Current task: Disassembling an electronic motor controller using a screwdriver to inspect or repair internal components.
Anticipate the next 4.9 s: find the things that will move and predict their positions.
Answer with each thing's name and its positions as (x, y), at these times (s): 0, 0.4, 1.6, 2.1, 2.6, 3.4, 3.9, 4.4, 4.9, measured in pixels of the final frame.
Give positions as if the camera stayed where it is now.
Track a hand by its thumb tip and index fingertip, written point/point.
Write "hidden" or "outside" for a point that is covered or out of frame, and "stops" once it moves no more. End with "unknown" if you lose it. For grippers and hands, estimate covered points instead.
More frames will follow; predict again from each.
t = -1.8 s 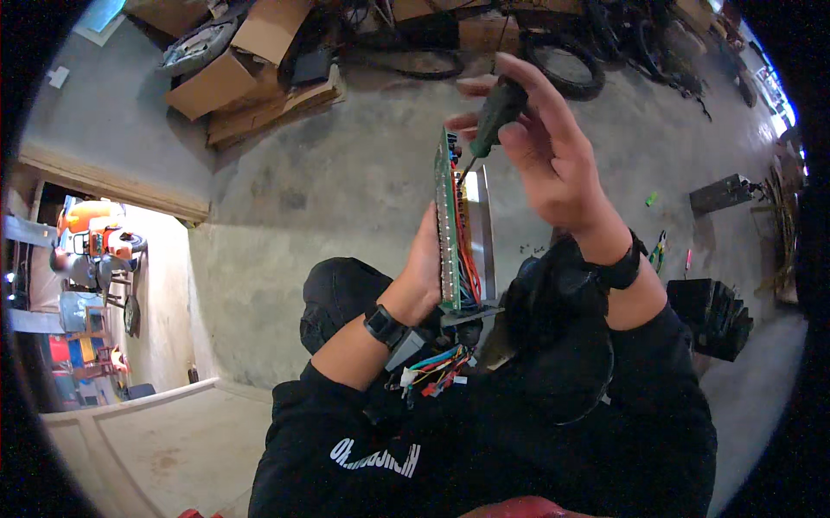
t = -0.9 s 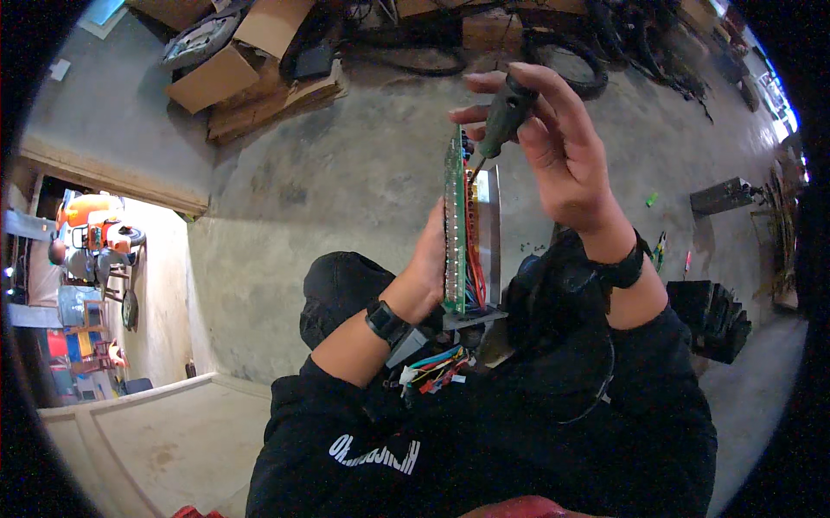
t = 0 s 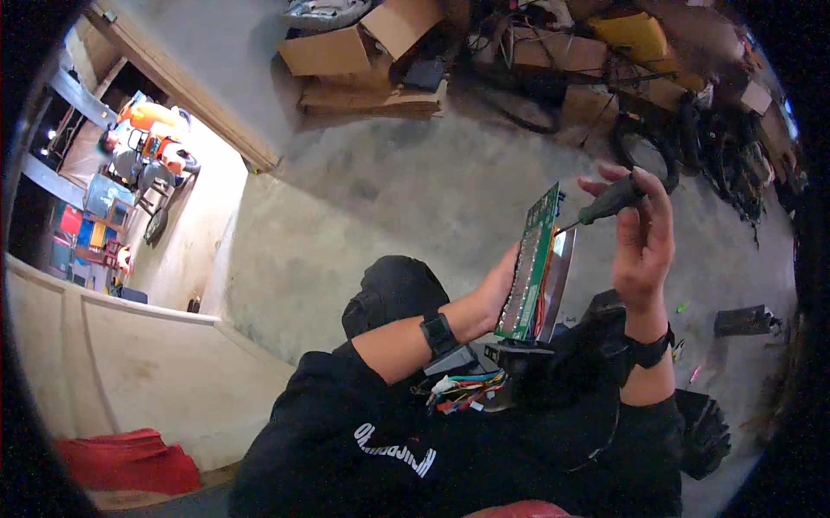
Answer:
motor controller circuit board with wires: (537, 277) (542, 278) (532, 287) (528, 288) (527, 290) (527, 297) (524, 300) (527, 294) (530, 295)
green-handled screwdriver: (603, 206) (604, 206) (606, 204) (604, 210) (615, 214) (615, 208) (606, 212) (613, 220) (613, 223)
left hand: (530, 239)/(558, 260) (537, 239)/(564, 260) (528, 243)/(555, 267) (530, 257)/(542, 276) (527, 247)/(543, 269) (527, 253)/(542, 281) (524, 254)/(541, 281) (533, 260)/(546, 289) (535, 261)/(549, 290)
right hand: (615, 217)/(635, 168) (609, 218)/(632, 169) (585, 214)/(618, 161) (587, 220)/(618, 172) (610, 216)/(632, 169) (607, 217)/(618, 159) (588, 224)/(613, 168) (594, 235)/(616, 186) (609, 229)/(618, 187)

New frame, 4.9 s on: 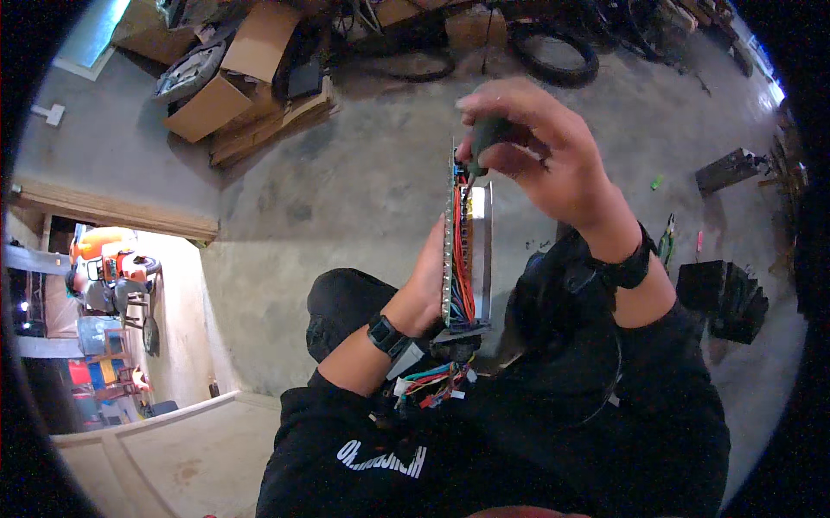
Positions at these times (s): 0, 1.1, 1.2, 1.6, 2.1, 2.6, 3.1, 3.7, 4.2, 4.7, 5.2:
motor controller circuit board with wires: (466, 249) (473, 258) (472, 260) (448, 250) (410, 253) (434, 240) (439, 242) (447, 248) (470, 255) (471, 257) (452, 247)
green-handled screwdriver: (484, 145) (490, 145) (483, 151) (465, 152) (336, 193) (378, 190) (386, 167) (403, 147) (411, 149) (444, 120) (652, 113)
left hand: (454, 213)/(484, 234) (457, 206)/(485, 230) (458, 204)/(488, 228) (440, 217)/(467, 234) (454, 267)/(458, 252) (449, 232)/(466, 237) (461, 252)/(477, 245) (464, 243)/(484, 239) (446, 202)/(494, 220) (448, 207)/(489, 228) (449, 228)/(466, 234)
right hand: (487, 154)/(464, 105) (479, 176)/(468, 105) (472, 178)/(460, 113) (451, 182)/(443, 112) (357, 201)/(291, 176) (391, 207)/(344, 165) (397, 185)/(361, 120) (405, 172)/(372, 117) (408, 175)/(370, 118) (427, 129)/(421, 66) unknown

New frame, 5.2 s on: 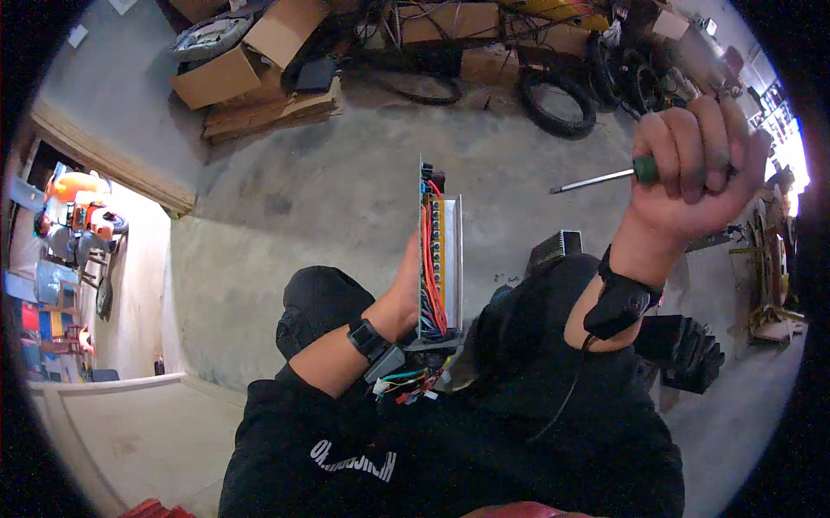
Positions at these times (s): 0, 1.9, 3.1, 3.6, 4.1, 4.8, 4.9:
motor controller circuit board with wires: (438, 262) (449, 264) (450, 261) (450, 259) (448, 248) (473, 193) (493, 185)
green-handled screwdriver: (642, 170) hidden (704, 358) (711, 341) (724, 281) (636, 112) (633, 107)
left hand: (439, 244)/(453, 252) (424, 216)/(467, 238) (428, 209)/(468, 229) (428, 207)/(469, 231) (418, 206)/(462, 226) (432, 161)/(439, 179) (468, 194)/(437, 188)

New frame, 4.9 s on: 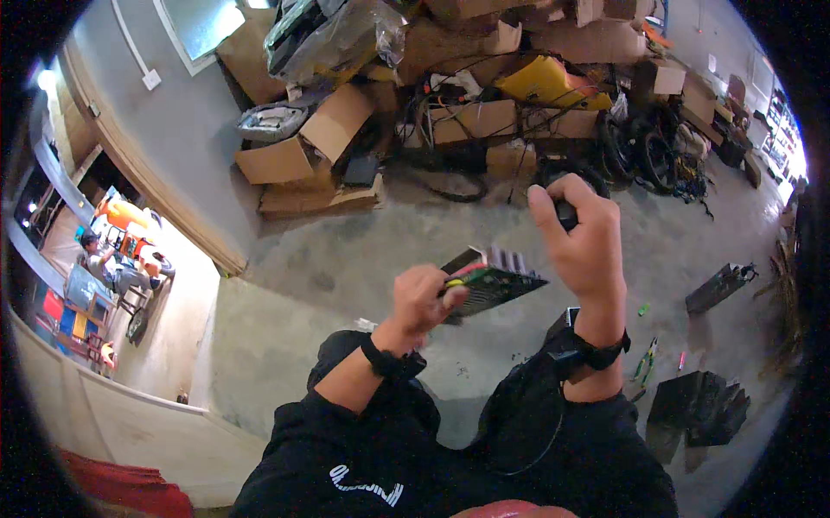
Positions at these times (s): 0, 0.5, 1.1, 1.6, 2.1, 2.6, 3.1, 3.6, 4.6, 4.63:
motor controller circuit board with wires: (486, 281) (463, 286) (430, 251) (438, 217) (415, 246) (396, 281) (397, 295) (410, 292) (400, 294) (400, 294)
green-handled screwdriver: (565, 214) (532, 248) (500, 278) (503, 255) (466, 272) (432, 316) (457, 338) (431, 320) (477, 341) (478, 340)
left hand: (466, 289)/(444, 284) (463, 302)/(451, 285) (437, 282)/(440, 256) (380, 236)/(403, 251) (386, 256)/(409, 241) (388, 271)/(407, 274) (410, 290)/(423, 293) (394, 274)/(415, 274) (421, 305)/(429, 301) (423, 309)/(430, 305)
right hand: (536, 193)/(550, 204) (485, 309)/(488, 293) (450, 285)/(460, 269) (468, 251)/(485, 243) (440, 273)/(459, 265) (414, 312)/(425, 303) (411, 333)/(416, 320) (415, 319)/(422, 294) (407, 335)/(410, 312) (407, 335)/(409, 312)

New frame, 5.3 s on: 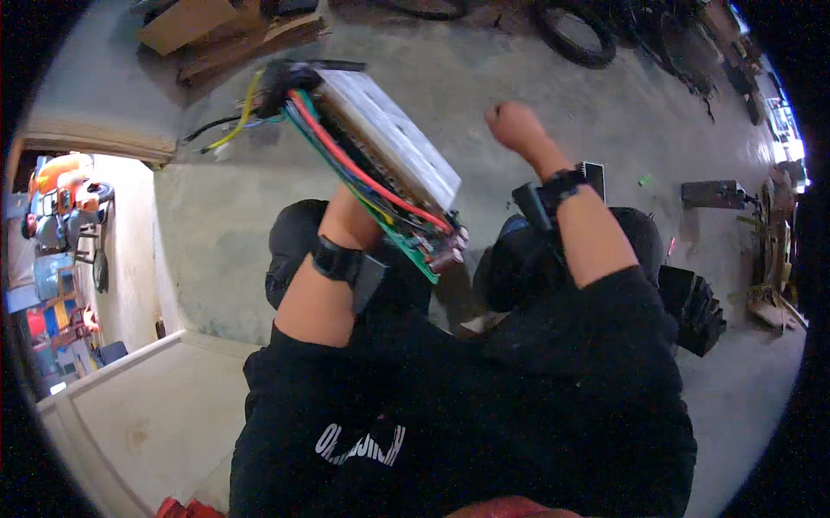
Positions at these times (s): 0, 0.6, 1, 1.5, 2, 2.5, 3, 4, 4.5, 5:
motor controller circuit board with wires: (376, 162) (333, 180) (342, 183) (398, 153) (432, 184) (457, 198) (465, 203) (467, 205) stops
green-handled screwdriver: hidden hidden hidden (519, 97) (529, 143) (498, 156) (496, 160) (497, 156) stops
left hand: (392, 162)/(407, 140) (370, 239)/(355, 184) (389, 231)/(376, 181) (372, 117)/(404, 122) (417, 124)/(454, 136) (434, 124)/(473, 127) (439, 120)/(475, 130) (440, 132)/(486, 130) (436, 135)/(482, 131) (438, 142)/(485, 140)
right hand: (486, 115)/(500, 127) (439, 219)/(451, 208) (447, 213)/(446, 208) (476, 65)/(483, 62) (483, 131)/(480, 112) (472, 146)/(479, 127) (479, 152)/(483, 132) (485, 146)/(481, 126) (478, 145)/(476, 117) (482, 151)/(483, 120)

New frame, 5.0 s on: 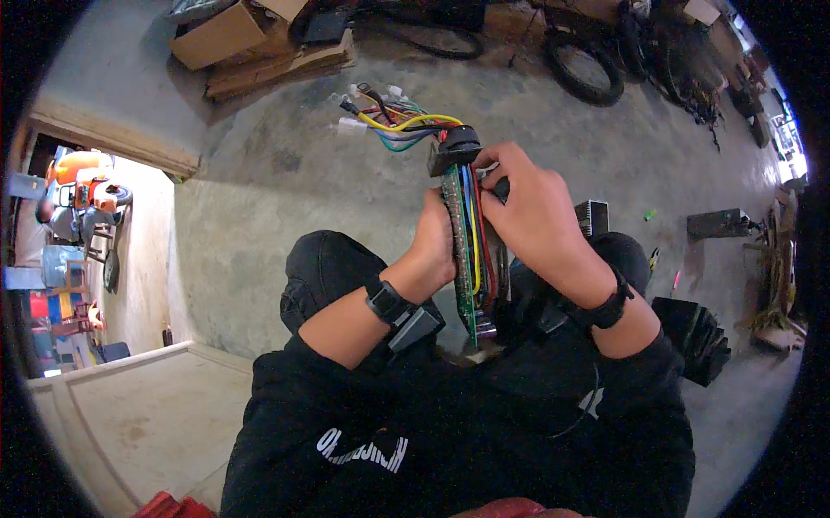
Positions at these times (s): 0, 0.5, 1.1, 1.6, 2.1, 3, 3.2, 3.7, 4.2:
motor controller circuit board with wires: (475, 246) (474, 248) (457, 237) (453, 241) (450, 242) (459, 243) (461, 245) (466, 253) (471, 251)
green-handled screwdriver: (501, 192) (501, 188) (617, 118) (554, 129) (542, 136) (544, 142) (532, 148) (538, 156) (521, 190)
left hand: (448, 182)/(491, 181) (465, 184)/(497, 181) (463, 207)/(491, 219) (472, 190)/(501, 204) (474, 167)/(504, 180) (481, 168)/(512, 184) (478, 180)/(509, 197) (468, 186)/(494, 204) (475, 187)/(512, 205)
right hand: (486, 191)/(488, 163) (493, 193)/(490, 168) (588, 86)/(653, 53) (532, 142)/(581, 78) (515, 150)/(557, 94) (519, 159)/(551, 92) (522, 162)/(544, 89) (521, 169)/(544, 109) (527, 204)/(531, 164)

